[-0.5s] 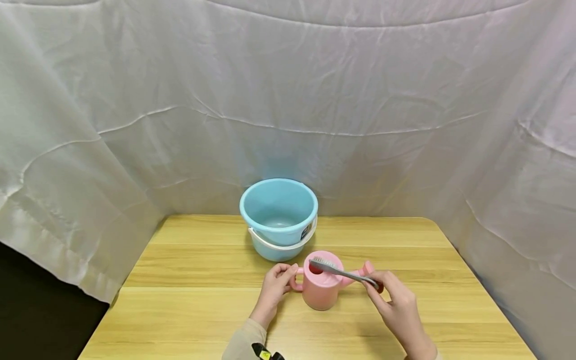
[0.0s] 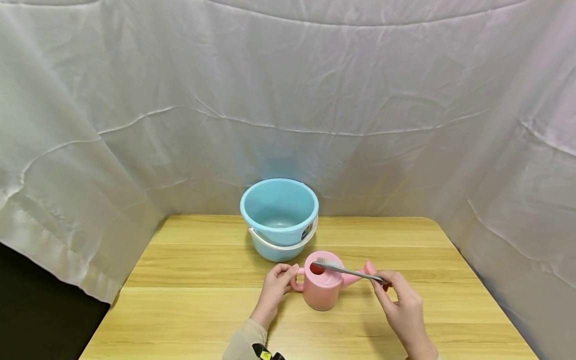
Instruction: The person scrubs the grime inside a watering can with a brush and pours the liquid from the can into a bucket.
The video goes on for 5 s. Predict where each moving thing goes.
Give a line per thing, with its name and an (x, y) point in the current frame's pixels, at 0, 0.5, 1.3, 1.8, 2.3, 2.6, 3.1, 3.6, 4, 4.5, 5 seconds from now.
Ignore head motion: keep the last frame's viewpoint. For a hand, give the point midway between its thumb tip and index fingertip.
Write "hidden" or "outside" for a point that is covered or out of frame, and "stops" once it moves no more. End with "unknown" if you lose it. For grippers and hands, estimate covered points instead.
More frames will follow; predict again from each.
blue-grey scrub brush: (350, 273) (357, 271) (370, 267) (396, 264) (402, 269) (400, 273) (393, 282) (392, 290) (391, 293) stops
right hand: (375, 279) (383, 277) (392, 277) (411, 273) (412, 276) (408, 280) (401, 296) (400, 311) (399, 319) (395, 324) (396, 326)

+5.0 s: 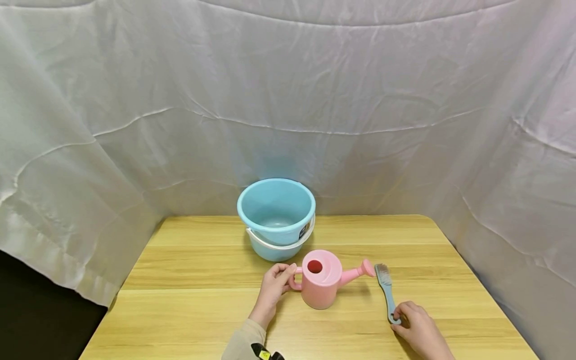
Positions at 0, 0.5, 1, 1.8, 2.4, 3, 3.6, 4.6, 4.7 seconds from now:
pink watering can: (320, 281) (320, 281) (321, 281) (321, 281) (321, 281) (323, 281) (318, 272) (284, 253) (280, 252)
left hand: (296, 267) (295, 267) (296, 267) (299, 270) (303, 271) (303, 269) (296, 260) (256, 245) (252, 244)
right hand: (394, 323) (394, 324) (394, 322) (396, 308) (399, 301) (400, 293) (393, 266) (354, 226) (350, 223)

